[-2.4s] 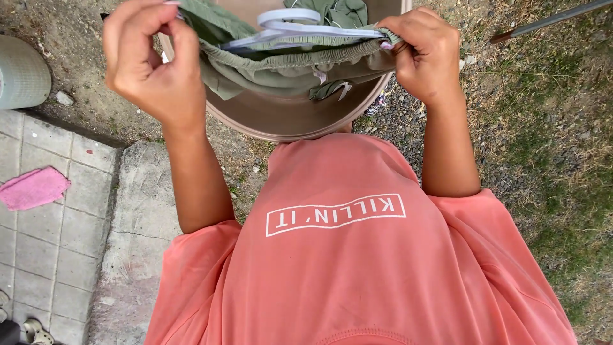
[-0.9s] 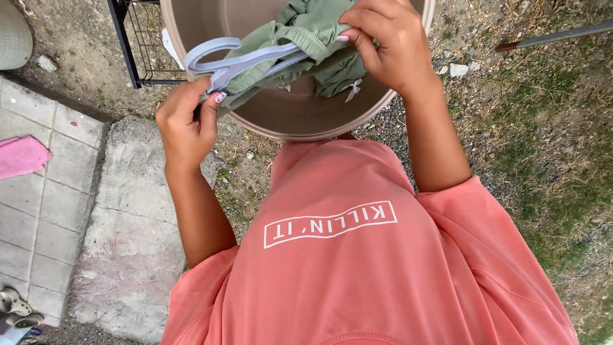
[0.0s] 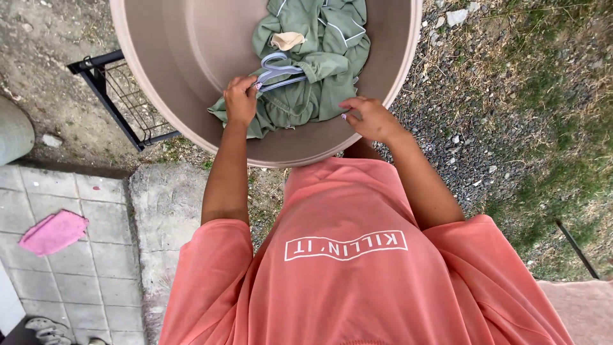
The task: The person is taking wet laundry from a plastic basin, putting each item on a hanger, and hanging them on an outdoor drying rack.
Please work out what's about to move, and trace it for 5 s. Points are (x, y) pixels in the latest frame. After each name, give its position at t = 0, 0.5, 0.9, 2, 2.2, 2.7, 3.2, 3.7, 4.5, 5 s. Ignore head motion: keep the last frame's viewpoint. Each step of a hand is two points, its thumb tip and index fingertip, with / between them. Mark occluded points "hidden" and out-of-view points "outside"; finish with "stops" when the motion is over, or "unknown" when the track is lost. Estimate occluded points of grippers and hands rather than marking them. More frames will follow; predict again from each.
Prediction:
green shorts: (283, 99) (278, 94) (283, 93) (254, 96) (254, 96) (254, 96) hidden hidden hidden hidden
light blue hanger: (277, 74) (270, 56) (270, 56) (278, 52) (278, 52) (278, 52) hidden hidden hidden hidden
small beige bra with clear straps: (287, 40) (287, 40) outside (493, 77) (597, 129) outside outside outside outside outside
left hand: (256, 86)/(255, 78) (253, 73)/(249, 58) (250, 75)/(248, 59) (453, 99)/(467, 54) (565, 118)/(574, 97) outside outside outside outside outside
right hand: (346, 117)/(340, 107) (303, 45)/(299, 24) outside (502, 81)/(494, 67) (589, 122)/(575, 111) outside outside outside outside outside

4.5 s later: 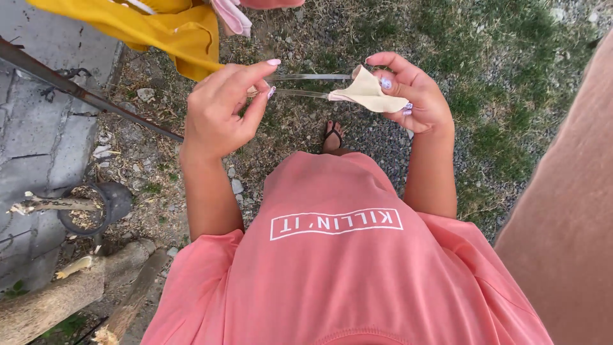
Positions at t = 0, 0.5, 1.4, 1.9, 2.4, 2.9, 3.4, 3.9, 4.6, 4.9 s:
small beige bra with clear straps: (367, 92) outside outside outside outside outside hidden hidden outside outside
left hand: (263, 85)/(273, 65) outside outside outside outside outside outside outside outside outside
right hand: (383, 87)/(371, 62) (388, 23)/outside outside outside outside outside outside outside outside outside

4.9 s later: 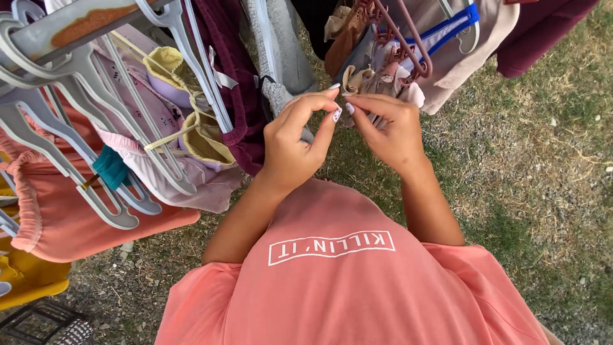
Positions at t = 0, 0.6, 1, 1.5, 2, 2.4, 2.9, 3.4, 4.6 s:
floral garment with orange elastic band: hidden outside outside outside outside outside outside outside (173, 340)
left hand: (332, 108)/(335, 106) (148, 76)/(149, 72) outside outside outside outside outside outside outside
right hand: (352, 105)/(346, 99) (347, 46)/(341, 45) outside outside outside outside outside (404, 45)/outside (223, 215)/(213, 211)

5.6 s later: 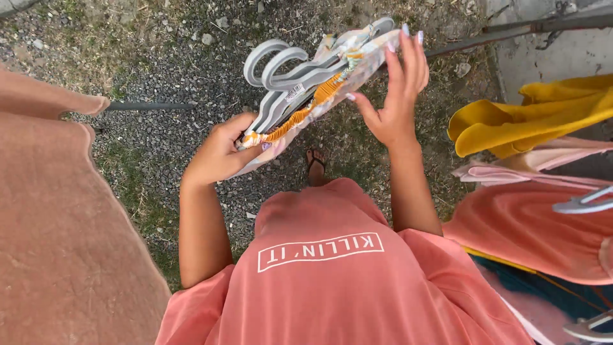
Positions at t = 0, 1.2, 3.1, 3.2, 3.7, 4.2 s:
bunch of grey hangers: (297, 84) outside outside outside outside outside
floral garment with orange elastic band: (321, 96) outside outside outside outside outside
floral garment with orange lining: (330, 46) outside outside outside outside outside
left hand: (261, 146)/(267, 131) outside outside outside outside outside
right hand: (353, 97)/(382, 50) outside outside outside outside outside

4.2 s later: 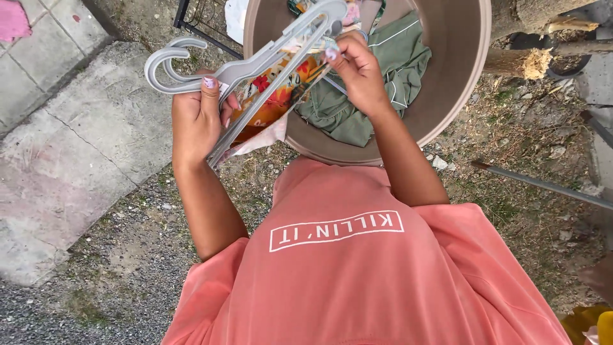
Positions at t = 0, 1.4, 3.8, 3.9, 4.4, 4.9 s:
green shirt with white piping: (402, 62) (402, 62) (402, 62) (402, 62) (405, 67) (482, 43)
bunch of grey hangers: (239, 75) (151, 88) (227, 49) (242, 40) (311, 63) (289, 69)
floral garment with orange lining: (273, 101) (272, 92) (312, 21) stops
left hand: (210, 75)/(225, 100) (121, 91)/(118, 58) (215, 42)/(216, 33) (237, 36)/(237, 27) (306, 58)/(305, 64) (281, 73)/(274, 66)
right hand: (328, 53)/(328, 59) (304, 67)/(297, 55) (392, 42)/(405, 28) (389, 66)/(401, 57) (385, 109)/(397, 108) (483, 87)/(474, 95)

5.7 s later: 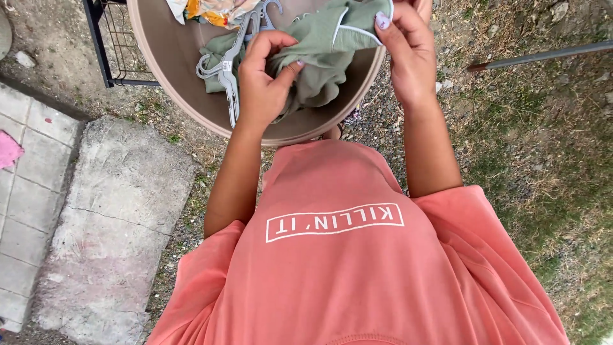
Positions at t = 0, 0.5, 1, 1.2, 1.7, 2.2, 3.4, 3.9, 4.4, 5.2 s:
green shirt with white piping: (326, 48) (349, 122) (333, 102) (361, 98) (384, 127) (348, 140) (340, 114) (337, 120) (362, 111) (322, 119)
left hand: (297, 64)/(292, 47) (331, 109)/(310, 36) (323, 85)/(319, 81) (351, 153)/(363, 124) (304, 71)/(316, 56) (320, 72)/(324, 56) (302, 143)/(300, 126) (294, 72)/(299, 70) (320, 108)/(309, 83) (201, 111)/(213, 102)
right hand: (380, 22)/(372, 22) (339, 59)/(348, 71) (371, 34)/(378, 23) (360, 53)/(365, 40) (422, 76)/(410, 77) unknown

